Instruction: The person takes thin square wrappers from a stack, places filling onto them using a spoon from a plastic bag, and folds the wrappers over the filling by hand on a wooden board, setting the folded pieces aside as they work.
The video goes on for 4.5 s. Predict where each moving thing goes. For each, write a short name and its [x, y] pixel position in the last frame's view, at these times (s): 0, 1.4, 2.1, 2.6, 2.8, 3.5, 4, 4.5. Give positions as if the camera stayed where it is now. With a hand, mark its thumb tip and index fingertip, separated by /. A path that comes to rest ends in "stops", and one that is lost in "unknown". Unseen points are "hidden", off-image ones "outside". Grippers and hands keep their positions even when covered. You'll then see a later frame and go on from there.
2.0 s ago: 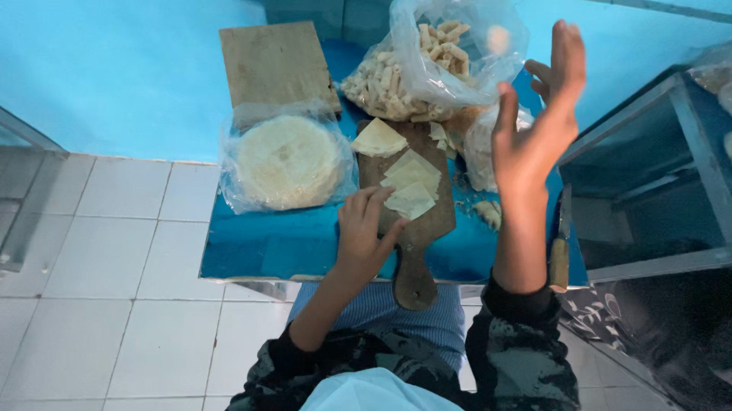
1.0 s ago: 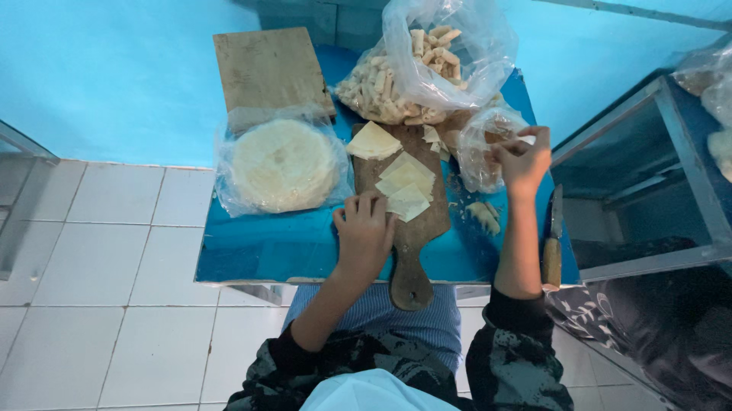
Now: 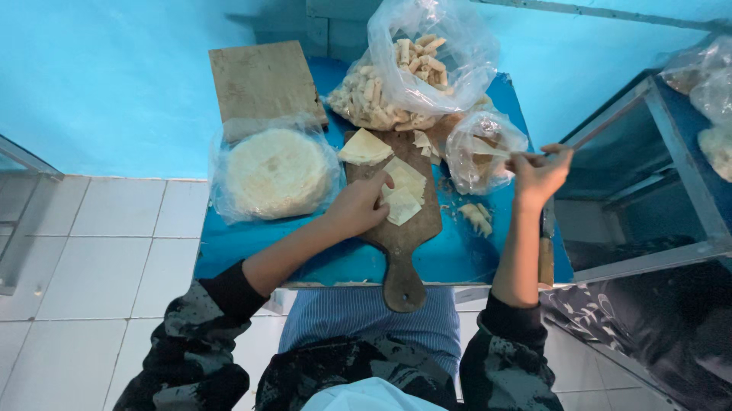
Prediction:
white plastic spoon: [499, 152] [428, 214] [487, 164] stops
left hand: [387, 206]/[389, 185] [399, 208]/[397, 191] [403, 220]/[402, 213] [404, 222]/[404, 218] [406, 221]/[407, 215] [408, 221]/[411, 213] [408, 220]/[415, 206] [409, 220]/[418, 201]
right hand: [518, 152]/[546, 147] [457, 225]/[481, 224] [484, 192]/[512, 176] [418, 215]/[441, 190] [419, 216]/[444, 192] [428, 212]/[448, 193] [428, 213]/[444, 191] [422, 213]/[439, 191]

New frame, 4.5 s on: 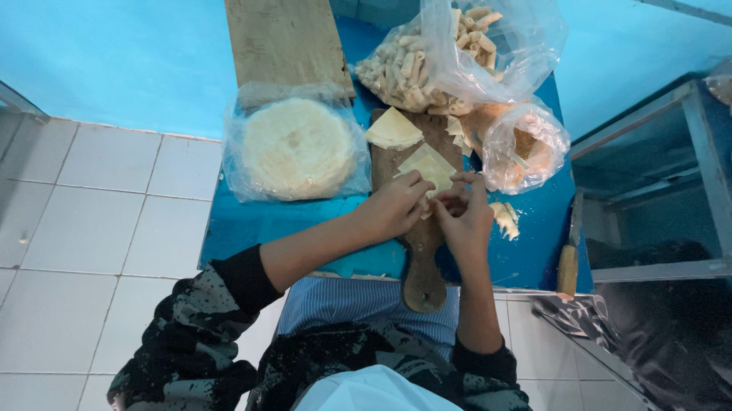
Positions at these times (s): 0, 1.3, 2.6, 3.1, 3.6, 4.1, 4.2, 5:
left hand: [423, 207]/[434, 189] [424, 209]/[433, 192] [428, 211]/[431, 202] [420, 219]/[425, 211] [416, 213]/[418, 207] [418, 220]/[419, 214] stops
right hand: [435, 201]/[456, 180] [442, 203]/[467, 186] [435, 213]/[453, 192] [430, 219]/[446, 194] [429, 218]/[446, 193] [432, 223]/[443, 201] [431, 221]/[444, 194] [430, 219]/[449, 197]

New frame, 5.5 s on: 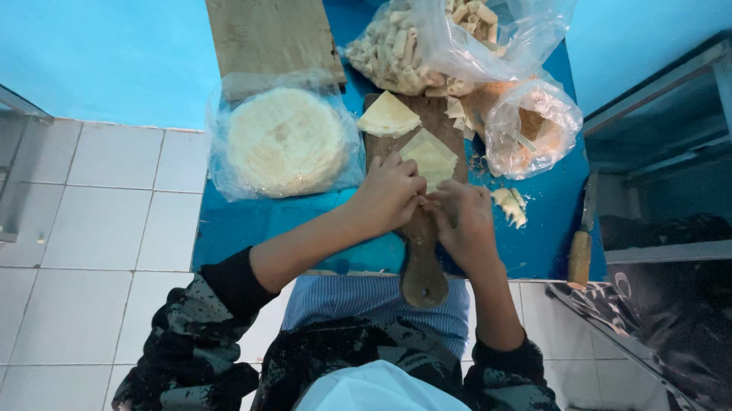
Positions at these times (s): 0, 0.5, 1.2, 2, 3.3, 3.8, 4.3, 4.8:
white plastic spoon: [525, 142] [525, 142] [525, 142] [525, 142] hidden [548, 119] [543, 130] [458, 169]
thin pastry wrapper: [427, 196] [431, 189] [432, 186] [447, 191] hidden hidden hidden hidden
left hand: [417, 201]/[420, 194] [423, 196]/[423, 190] [422, 190]/[421, 187] [435, 197]/[444, 184] [411, 174]/[399, 147] [405, 170]/[394, 149] [410, 165]/[403, 149] [405, 155]/[401, 141]
right hand: [432, 206]/[440, 187] [435, 202]/[440, 184] [435, 204]/[439, 190] [458, 197]/[476, 162] [520, 133]/[532, 119] [529, 129]/[559, 110] [580, 141]/[615, 133] [494, 177]/[525, 167]

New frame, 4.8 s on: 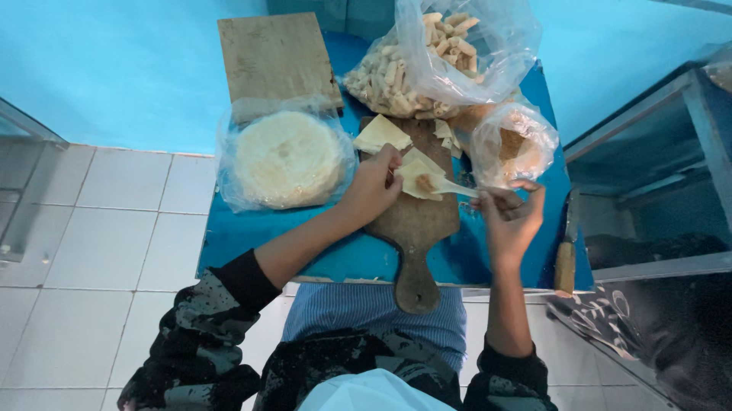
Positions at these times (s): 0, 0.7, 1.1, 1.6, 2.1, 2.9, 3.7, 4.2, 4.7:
white plastic spoon: [451, 187] [510, 148] stops
left hand: [400, 175]/[396, 162] [411, 181]/[410, 173] [412, 194]/[416, 190] [416, 194]/[420, 188] [422, 194]/[422, 185] [413, 197]/[416, 191] [411, 204]/[407, 198] [408, 197]/[410, 191] [407, 195]/[408, 185]
right hand: [485, 195]/[513, 185] [546, 191]/[571, 199] [478, 190]/[502, 167] [455, 192]/[465, 166] [433, 196]/[444, 171] [433, 199]/[437, 185] [427, 206]/[429, 185] [430, 197]/[426, 175] [422, 199]/[421, 185]

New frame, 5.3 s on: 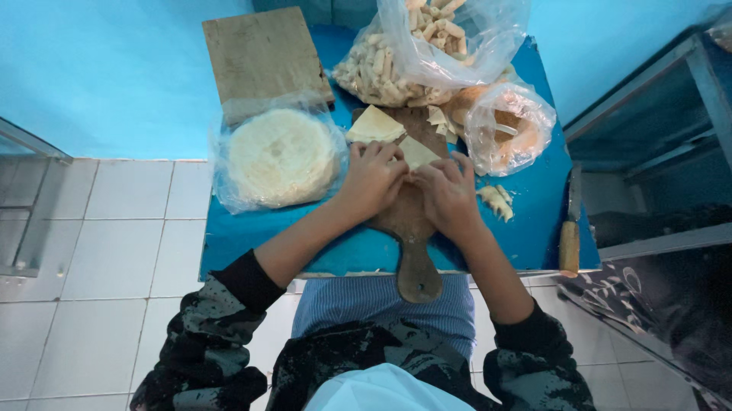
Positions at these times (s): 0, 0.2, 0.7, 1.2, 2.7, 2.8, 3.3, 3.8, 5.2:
white plastic spoon: [506, 129] [506, 129] [506, 129] [506, 129] [506, 129] [506, 129] [506, 129] hidden [524, 127]
thin pastry wrapper: [412, 175] [410, 171] [421, 156] [417, 164] [460, 152] [508, 115] hidden hidden hidden
left hand: [401, 178]/[403, 174] [403, 172]/[404, 165] [406, 171]/[409, 141] [414, 171]/[411, 136] [419, 173]/[423, 149] [419, 173]/[423, 149] [410, 169]/[405, 138] [398, 173]/[392, 152] [398, 172]/[386, 151]
right hand: [421, 181]/[419, 171] [420, 181]/[417, 173] [430, 165]/[443, 141] [425, 176]/[433, 139] [467, 159]/[504, 176] [517, 117]/[548, 136] [517, 134]/[522, 119] [501, 132]/[513, 116] [556, 124]/[587, 117]

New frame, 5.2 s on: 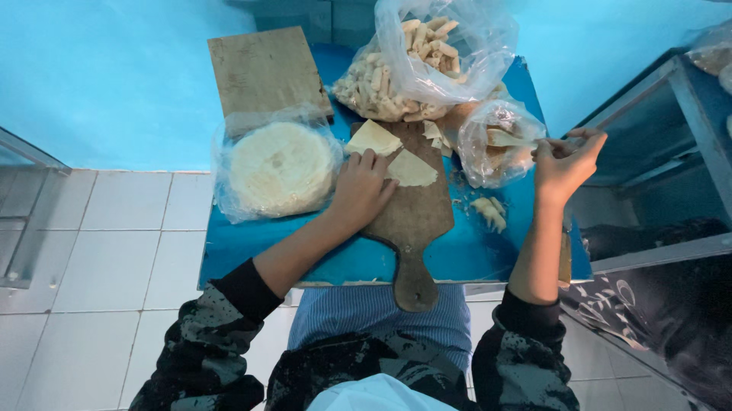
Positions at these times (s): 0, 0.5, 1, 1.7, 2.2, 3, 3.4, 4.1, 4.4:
white plastic spoon: [516, 142] [507, 142] [524, 143] [428, 164] [478, 145] [501, 152] stops
left hand: [394, 185]/[383, 164] [392, 184]/[381, 164] [391, 182]/[384, 170] [390, 172]/[390, 165] [397, 172]/[399, 159] [406, 178]/[405, 172] [409, 178]/[408, 171] [409, 193]/[407, 178] [404, 184]/[405, 176]
right hand: [547, 139]/[576, 133] [528, 137]/[555, 129] [560, 144]/[595, 138] [459, 169]/[476, 156] [512, 149]/[542, 136] [439, 175]/[444, 149] [428, 171]/[440, 145] [427, 180]/[427, 152] [425, 189]/[424, 156]

